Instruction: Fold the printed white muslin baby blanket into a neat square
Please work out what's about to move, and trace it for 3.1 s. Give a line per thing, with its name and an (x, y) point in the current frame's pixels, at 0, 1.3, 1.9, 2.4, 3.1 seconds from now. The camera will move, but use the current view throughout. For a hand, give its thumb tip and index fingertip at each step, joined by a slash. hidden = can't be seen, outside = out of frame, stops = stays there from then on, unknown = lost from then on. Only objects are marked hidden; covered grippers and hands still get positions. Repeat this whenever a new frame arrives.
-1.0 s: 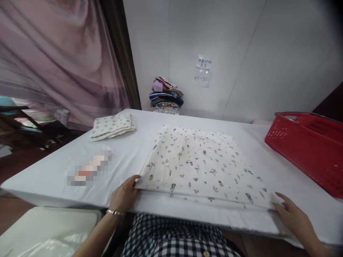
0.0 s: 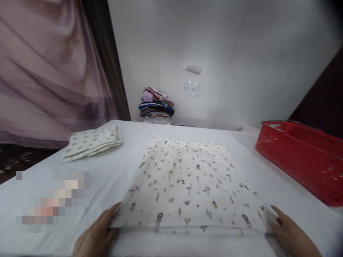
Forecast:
right hand: (271, 220)/(270, 207) (229, 229)/(220, 224) (227, 242)/(216, 233) (222, 234)/(215, 235) (212, 195)/(208, 180)

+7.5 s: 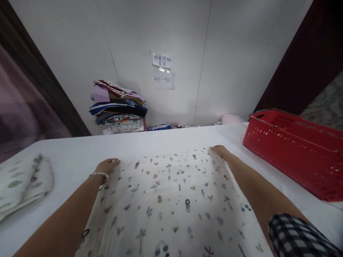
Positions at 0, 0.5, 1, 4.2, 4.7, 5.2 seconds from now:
right hand: (211, 149)/(213, 148) (216, 150)/(216, 151) (237, 175)/(234, 175) (266, 226)/(268, 214) (279, 228)/(278, 224) (293, 252)/(288, 241)

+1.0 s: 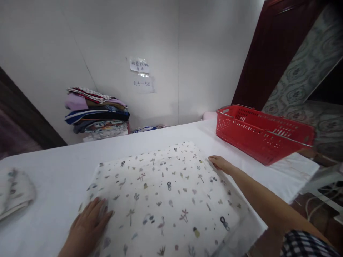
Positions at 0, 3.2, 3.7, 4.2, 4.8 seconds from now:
printed white muslin blanket: (158, 198) (156, 199) (158, 197) (160, 199) (166, 209)
right hand: (208, 159)/(207, 160) (227, 190)/(230, 183) (235, 189)/(236, 188) (243, 202)/(242, 197) (212, 211)/(207, 193)

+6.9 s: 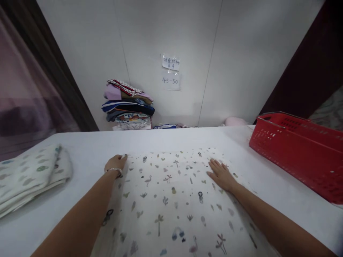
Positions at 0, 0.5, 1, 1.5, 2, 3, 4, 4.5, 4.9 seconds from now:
printed white muslin blanket: (178, 211) (178, 212) (179, 204) (179, 201) (181, 203) (190, 213) (190, 213) (185, 216) (186, 219)
right hand: (208, 173)/(208, 163) (214, 151)/(218, 152) (213, 144)/(217, 144) (220, 174)/(219, 165) (249, 215)/(244, 195) outside/(243, 253) outside/(260, 244) outside/(268, 241) outside/(278, 246)

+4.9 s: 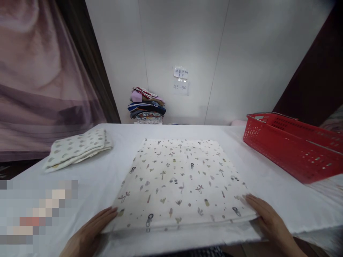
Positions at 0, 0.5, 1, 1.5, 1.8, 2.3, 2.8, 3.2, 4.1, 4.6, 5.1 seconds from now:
left hand: (95, 234)/(114, 214) (105, 224)/(114, 210) (107, 198)/(113, 195) (151, 164)/(147, 158) (150, 162)/(146, 156) (150, 162)/(145, 155) (148, 161)/(145, 154) (147, 162)/(144, 155) stops

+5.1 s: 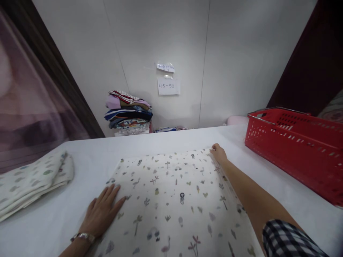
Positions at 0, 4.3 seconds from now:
printed white muslin blanket: (165, 213) (169, 189)
left hand: (120, 201)/(118, 187) (126, 146)/(119, 146)
right hand: (212, 150)/(212, 148) (205, 147)/(212, 142)

